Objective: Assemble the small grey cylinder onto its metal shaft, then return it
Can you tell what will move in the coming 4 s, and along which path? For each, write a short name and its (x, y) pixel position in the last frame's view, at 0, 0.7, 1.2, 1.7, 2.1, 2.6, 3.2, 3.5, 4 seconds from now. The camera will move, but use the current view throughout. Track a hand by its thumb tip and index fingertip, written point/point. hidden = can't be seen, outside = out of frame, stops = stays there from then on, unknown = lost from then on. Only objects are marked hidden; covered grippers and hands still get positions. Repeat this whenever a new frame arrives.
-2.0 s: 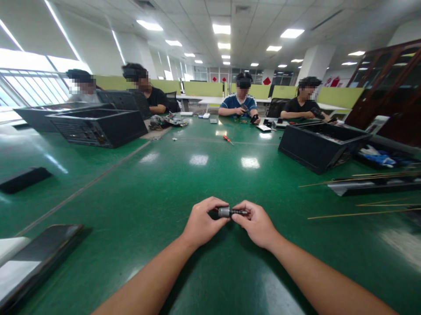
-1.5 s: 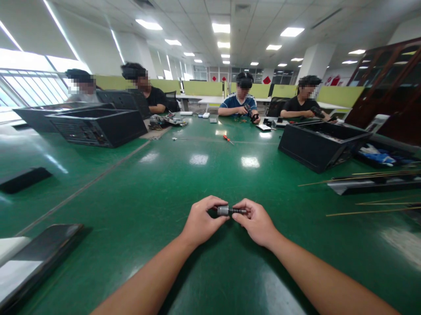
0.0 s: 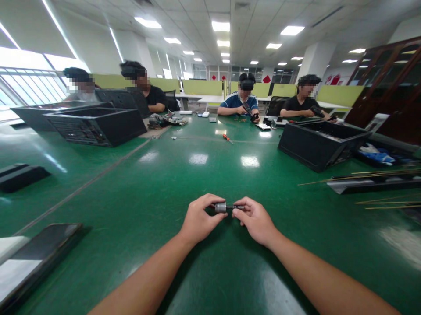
small grey cylinder with metal shaft: (222, 207) (221, 206) (219, 205) (219, 204) (218, 204) (218, 204) (206, 191) (162, 206) (82, 274)
left hand: (224, 213)/(226, 204) (223, 211)/(224, 202) (222, 210)/(223, 201) (221, 209)/(222, 200) (221, 209)/(222, 199) (221, 208)/(220, 199) (210, 193)/(206, 186) (170, 210)/(163, 195) (98, 255)/(72, 226)
right hand: (233, 211)/(234, 208) (234, 209)/(234, 206) (236, 205)/(236, 205) (238, 204)/(237, 203) (238, 204)/(238, 203) (240, 202)/(240, 203) (249, 190)/(247, 204) (247, 193)/(246, 203) (242, 205)/(239, 205)

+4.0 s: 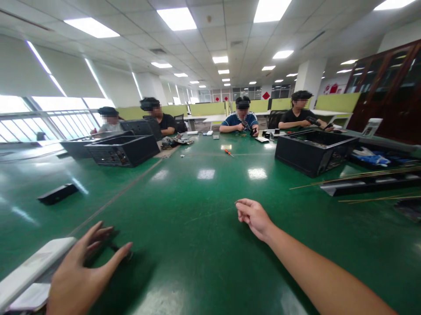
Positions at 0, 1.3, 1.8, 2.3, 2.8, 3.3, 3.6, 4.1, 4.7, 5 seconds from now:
small grey cylinder with metal shaft: (122, 251) (122, 251) (131, 237) (137, 225) (224, 205) (223, 210) stops
right hand: (236, 205)/(236, 207) (227, 231)/(218, 230) (226, 232)/(217, 229) (225, 232)/(217, 230) (238, 211)/(238, 197) (235, 218)/(233, 207) (233, 217)/(231, 210) stops

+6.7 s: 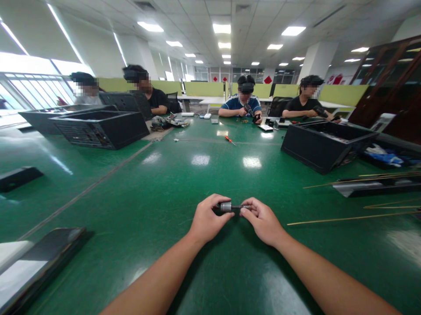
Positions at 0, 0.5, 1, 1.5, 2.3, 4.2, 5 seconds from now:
small grey cylinder with metal shaft: (227, 207) (226, 206) (224, 206) (208, 194) (107, 256) hidden (231, 211)
left hand: (232, 214)/(231, 203) (231, 213)/(230, 202) (230, 213)/(230, 202) (216, 192)/(212, 188) (119, 255)/(103, 230) unknown
right hand: (241, 210)/(241, 209) (243, 208)/(242, 207) (245, 203)/(245, 216) (246, 201)/(246, 220) (242, 206)/(244, 216) (237, 239)/(226, 234) (241, 223)/(238, 204)

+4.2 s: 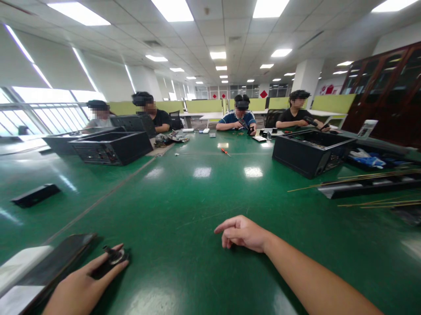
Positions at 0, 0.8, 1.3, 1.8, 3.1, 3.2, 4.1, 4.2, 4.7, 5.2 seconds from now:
right hand: (223, 236)/(215, 234) (231, 226)/(229, 209) (229, 223)/(229, 216) (229, 219)/(230, 217) (232, 219)/(234, 217) (232, 219)/(234, 217) (232, 217)/(235, 215) (233, 215)/(235, 215) stops

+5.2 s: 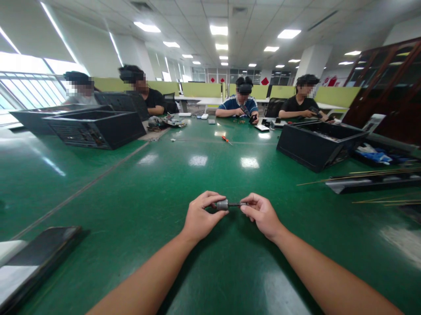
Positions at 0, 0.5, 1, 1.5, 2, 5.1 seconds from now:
small grey cylinder with metal shaft: (223, 205) (222, 204) (221, 203) (218, 200) (203, 192) (46, 305)
left hand: (226, 211)/(227, 201) (225, 210)/(226, 200) (223, 208)/(224, 199) (223, 205)/(221, 196) (210, 195)/(203, 188) unknown
right hand: (241, 207)/(243, 206) (242, 204)/(244, 208) (243, 205)/(245, 207) (247, 200)/(248, 204) (246, 197)/(247, 202) (228, 229)/(219, 228)

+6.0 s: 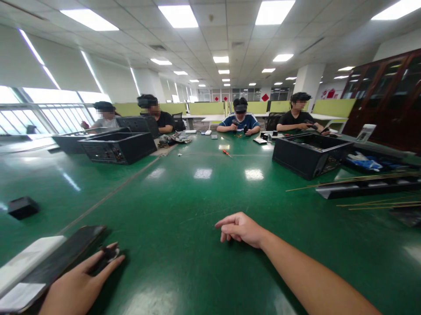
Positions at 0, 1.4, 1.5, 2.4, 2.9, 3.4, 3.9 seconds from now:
small grey cylinder with metal shaft: (111, 255) (217, 212) stops
left hand: (116, 256)/(113, 252) (225, 222)/(227, 213) (225, 222)/(226, 212) stops
right hand: (220, 231)/(215, 229) (230, 223)/(227, 215) (229, 222)/(227, 216) (229, 221)/(229, 219) stops

